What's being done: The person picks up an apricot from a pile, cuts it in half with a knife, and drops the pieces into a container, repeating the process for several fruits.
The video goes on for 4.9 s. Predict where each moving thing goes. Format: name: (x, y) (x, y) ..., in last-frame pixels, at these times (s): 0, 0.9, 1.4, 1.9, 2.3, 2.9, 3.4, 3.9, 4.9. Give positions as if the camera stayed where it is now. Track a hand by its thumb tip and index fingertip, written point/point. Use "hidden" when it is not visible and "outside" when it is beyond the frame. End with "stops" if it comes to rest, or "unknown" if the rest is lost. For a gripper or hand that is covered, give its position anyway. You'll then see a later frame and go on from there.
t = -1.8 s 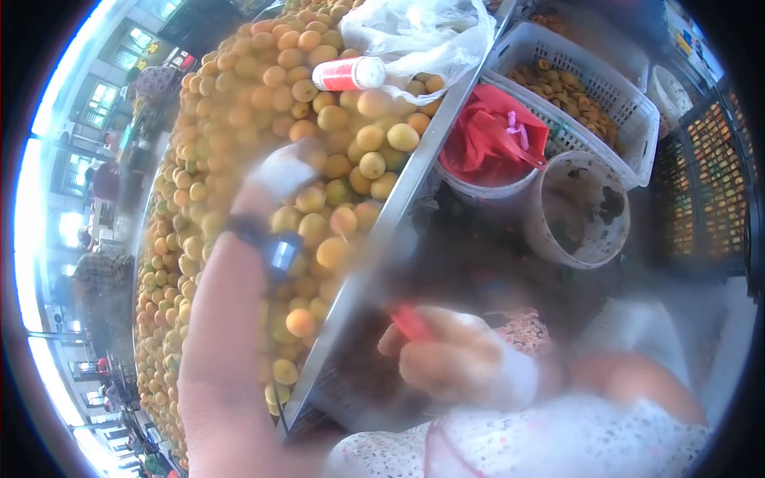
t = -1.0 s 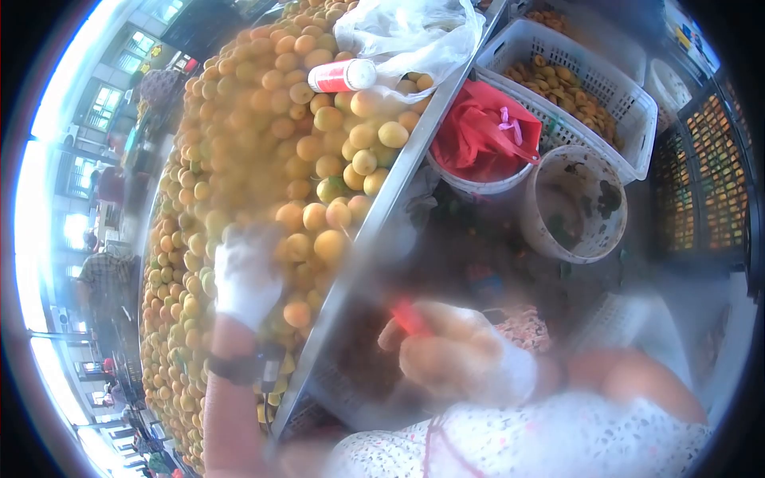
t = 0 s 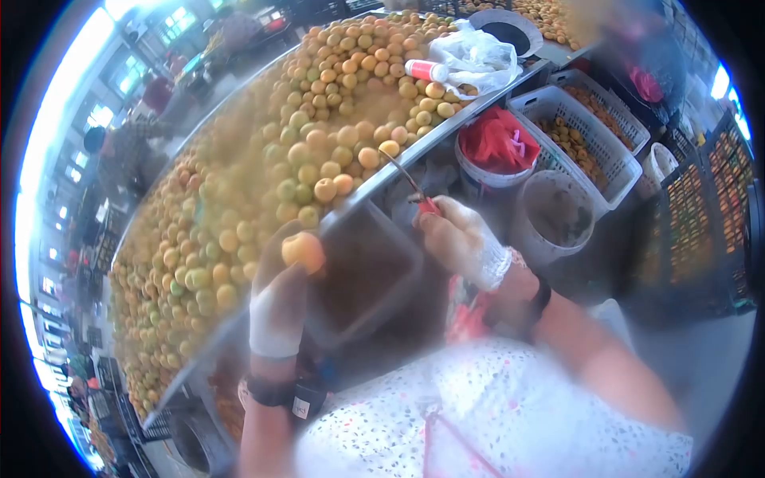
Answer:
red-handled knife: (418, 195) (273, 336) (273, 346) (272, 321) (275, 330) (280, 322) (288, 307) (296, 307) (297, 273)
red-blushed apricot: (304, 252) (251, 351) (255, 355) (250, 348) (232, 341) (225, 330) (252, 294) (252, 297) (290, 304)
left hand: (300, 265)/(297, 225) (258, 380)/(242, 309) (265, 382)/(260, 320) (267, 378)/(244, 313) (221, 364)/(228, 302) (215, 349)/(224, 294) (217, 305)/(269, 273) (215, 314)/(255, 274) (274, 323)/(288, 278)
right hand: (422, 221)/(417, 223) (294, 349)/(297, 345) (283, 373)/(300, 356) (278, 347)/(300, 359) (290, 357)/(312, 363) (296, 343)/(304, 345) (296, 326)/(303, 310) (302, 328)/(310, 314) (290, 305)/(305, 288)

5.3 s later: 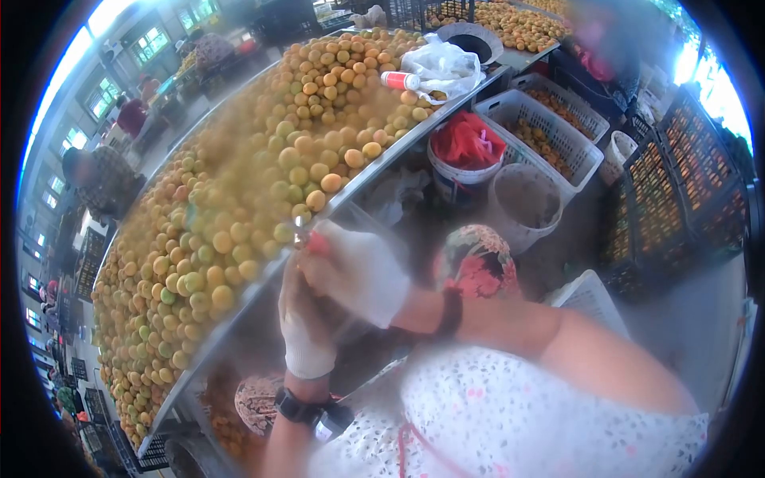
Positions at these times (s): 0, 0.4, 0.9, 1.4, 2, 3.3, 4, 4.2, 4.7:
red-handled knife: (305, 234) (299, 242) (320, 220) (291, 253) (297, 220) (381, 232) (383, 206) (381, 195) (334, 259)
red-blushed apricot: (311, 265) (312, 263) (314, 260) (315, 278) (316, 299) (312, 305) (330, 264) (304, 267) (308, 295)
left hand: (291, 267)/(311, 247) (290, 260)/(320, 250) (317, 261)/(306, 227) (291, 265)/(317, 248) (284, 267)/(316, 263) (318, 297)/(310, 258) (322, 264)/(314, 229) (297, 242)/(297, 235) (277, 262)/(303, 265)
right hand: (304, 259)/(315, 250) (306, 264)/(317, 250) (310, 236)/(314, 235) (294, 267)/(303, 253) (299, 242)/(298, 244) (312, 250)/(318, 275) (332, 218)/(338, 237) (330, 198)/(332, 212) (309, 263)/(305, 255)

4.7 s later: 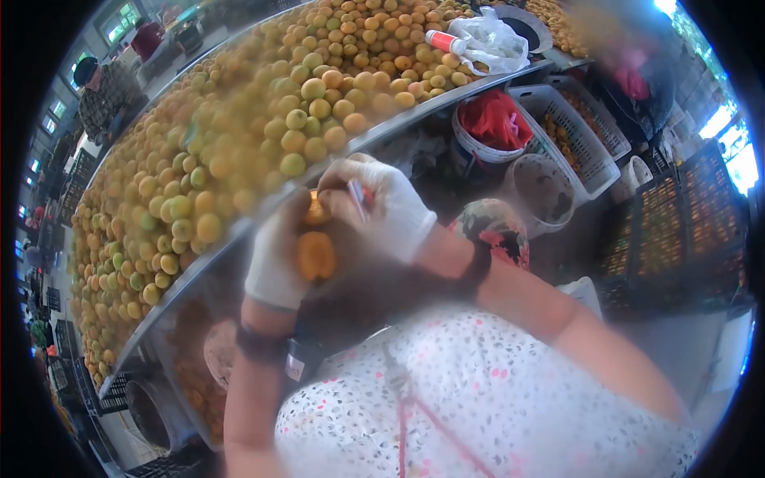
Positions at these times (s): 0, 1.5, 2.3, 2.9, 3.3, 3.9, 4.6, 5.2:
red-handled knife: (360, 198) (371, 195) (458, 149) (450, 134) (413, 174) (380, 164) (362, 212) (357, 202)
yellow apricot: hidden hidden hidden (415, 130) (391, 176) (360, 186) (328, 179) (344, 163)
left hand: (287, 192)/(316, 201) (180, 352)/(176, 341) (395, 103)/(385, 86) (422, 135)/(407, 111) (398, 199)/(383, 154) (354, 200)/(358, 153) (329, 200)/(323, 147) (321, 158)/(349, 158)
right hand: (328, 198)/(325, 187) (318, 208)/(312, 212) (441, 157)/(438, 163) (457, 153)/(447, 152) (426, 200)/(422, 199) (397, 182)/(389, 225) (379, 231)/(375, 249) (366, 220)/(365, 223)

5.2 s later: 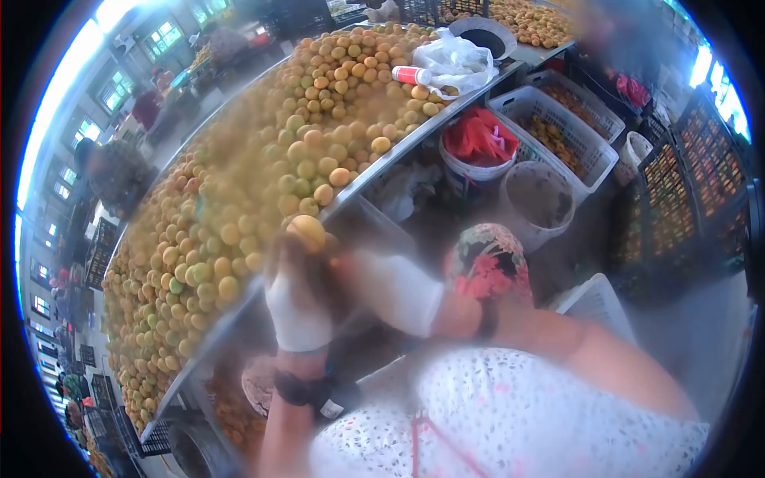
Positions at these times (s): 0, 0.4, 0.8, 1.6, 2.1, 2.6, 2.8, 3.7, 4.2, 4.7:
red-handled knife: (333, 257) (334, 261) (330, 258) (340, 214) (342, 190) (338, 201) (319, 221) (417, 237) (421, 231) (416, 214)
yellow apricot: (305, 234) (311, 238) (306, 236) (337, 247) (330, 248) (325, 268) (330, 289) (321, 290) (322, 298) (330, 255)
left hand: (281, 237)/(313, 226) (287, 241)/(321, 237) (286, 235)/(325, 240) (349, 258)/(342, 221) (302, 249)/(332, 242) (298, 262)/(327, 250) (323, 270)/(341, 253) (319, 289)/(311, 241) (329, 308)/(327, 258) (335, 258)/(333, 235)
right hand: (341, 272)/(346, 273) (343, 277)/(344, 278) (336, 276)/(341, 271) (333, 237)/(340, 233) (331, 219)/(330, 227) (325, 224)/(327, 227) (318, 243)/(324, 240) (329, 246)/(333, 248) (344, 255)/(347, 273) (368, 208)/(368, 228)

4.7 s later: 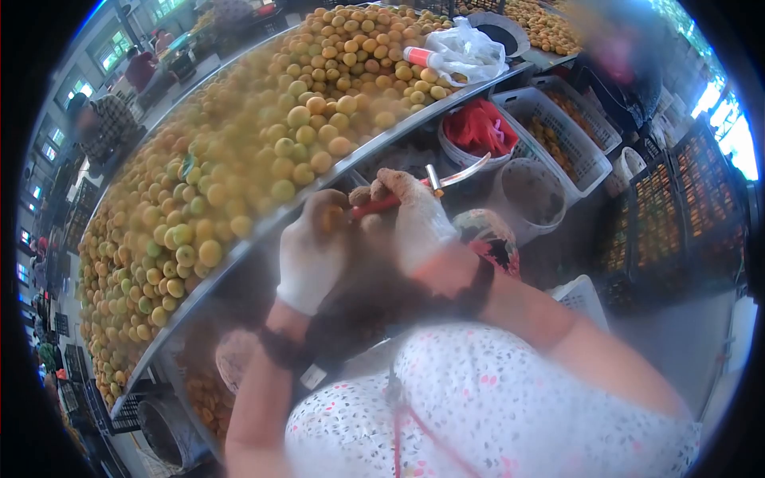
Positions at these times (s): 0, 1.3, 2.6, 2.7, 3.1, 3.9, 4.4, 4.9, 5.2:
red-handled knife: (430, 185) (379, 203) (425, 154) (406, 160) (370, 202) (355, 210) (350, 220) (352, 227) (345, 225)
orange apricot: hidden hidden (347, 141) (354, 159) (355, 204) (336, 216) (310, 208) (318, 206) (323, 194)
left hand: (337, 223)/(339, 198) (171, 398)/(174, 394) (349, 155)/(345, 131) (358, 174)/(351, 144) (366, 227)/(358, 182) (338, 242)/(338, 194) (316, 226)/(317, 182) (331, 221)/(320, 175) (307, 193)/(338, 172)
right hand: (380, 174)/(379, 194) (333, 199)/(331, 213) (417, 173)/(411, 174) (408, 179)/(404, 180) (379, 224)/(385, 221) (358, 235)/(368, 234) (367, 237)/(360, 251) (364, 259)/(367, 255) (357, 252)/(362, 239)

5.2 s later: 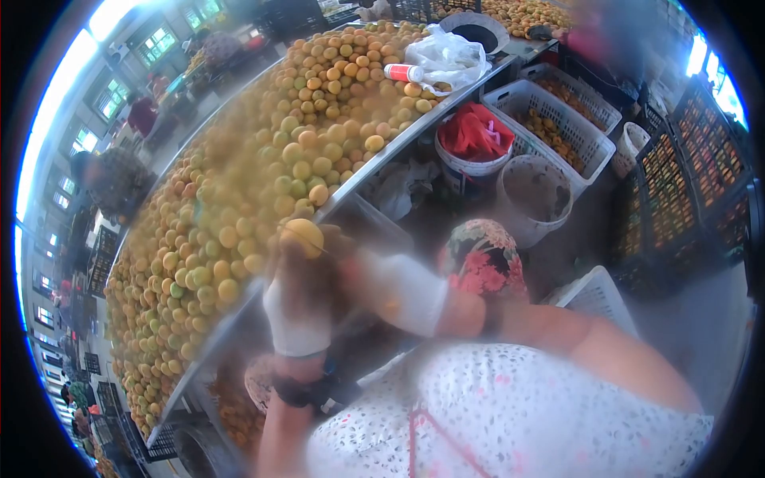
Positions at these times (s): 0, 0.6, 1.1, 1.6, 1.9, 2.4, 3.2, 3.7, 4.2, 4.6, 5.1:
red-handled knife: (335, 259) (342, 250) (341, 249) (341, 240) (341, 232) (341, 216) (337, 200) (327, 218) (329, 220) (331, 223) (314, 244)
orange apricot: (301, 239) (310, 228) (322, 227) (323, 224) (323, 229) (338, 248) (321, 253) (320, 258) (324, 271) (329, 277) (328, 305)
left hand: (284, 243)/(315, 216) (287, 230)/(323, 221) (287, 228)/(337, 214) (303, 225)/(327, 216) (303, 225)/(342, 230) (329, 264)/(330, 225) (279, 238)/(322, 234) (331, 265)/(326, 240) (341, 287)/(336, 257) (307, 259)/(332, 253) (315, 259)/(336, 267)
right hand: (347, 283)/(353, 270) (349, 274)/(363, 262) (349, 269)/(362, 255) (347, 267)/(363, 256) (347, 269)/(360, 255) (333, 253)/(351, 230) (332, 238)/(335, 226) (331, 233)/(335, 232) (332, 243)/(325, 252) (333, 242)/(327, 245) (336, 281)/(335, 248)

